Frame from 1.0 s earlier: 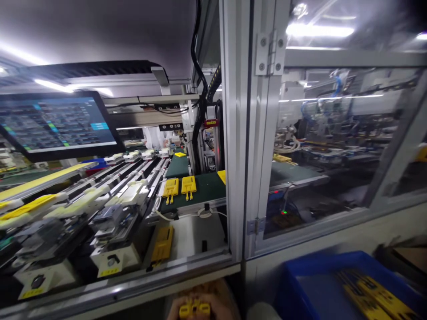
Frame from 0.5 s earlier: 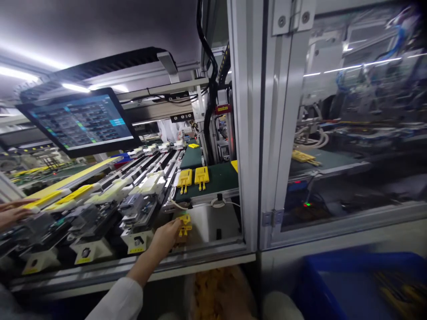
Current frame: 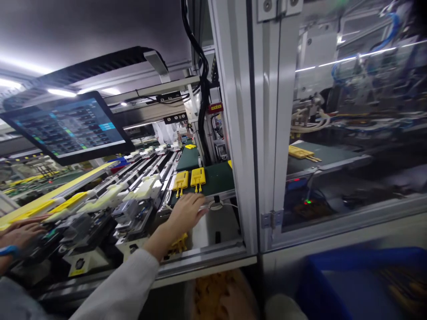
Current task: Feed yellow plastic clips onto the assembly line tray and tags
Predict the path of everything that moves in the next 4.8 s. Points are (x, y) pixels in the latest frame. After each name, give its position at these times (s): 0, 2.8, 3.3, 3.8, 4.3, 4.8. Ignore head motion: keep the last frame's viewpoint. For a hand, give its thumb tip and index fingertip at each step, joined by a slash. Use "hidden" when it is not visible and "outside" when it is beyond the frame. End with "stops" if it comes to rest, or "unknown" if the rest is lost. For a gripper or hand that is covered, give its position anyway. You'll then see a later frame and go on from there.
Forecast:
yellow plastic tag with prongs: (197, 177) (179, 232) (179, 231) hidden hidden hidden
yellow plastic tag with prongs, marked 5: (181, 181) (181, 181) (185, 183) (219, 255) (217, 318) (220, 319)
small yellow plastic clip: hidden hidden (214, 302) (245, 263) (216, 284) (219, 278)
left hand: (207, 211)/(206, 203) (173, 242)/(179, 242) (201, 193)/(190, 189) (207, 246)/(207, 241) (219, 293)/(219, 275) (219, 291)/(221, 279)

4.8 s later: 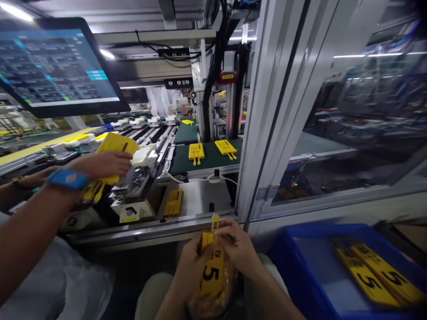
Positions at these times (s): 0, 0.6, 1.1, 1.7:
yellow plastic tag with prongs, marked 5: (212, 264) (213, 233) (219, 226) (220, 231)
left hand: (216, 243)/(217, 235) (212, 226)/(214, 229) (220, 225)/(215, 219) (217, 233)/(218, 229)

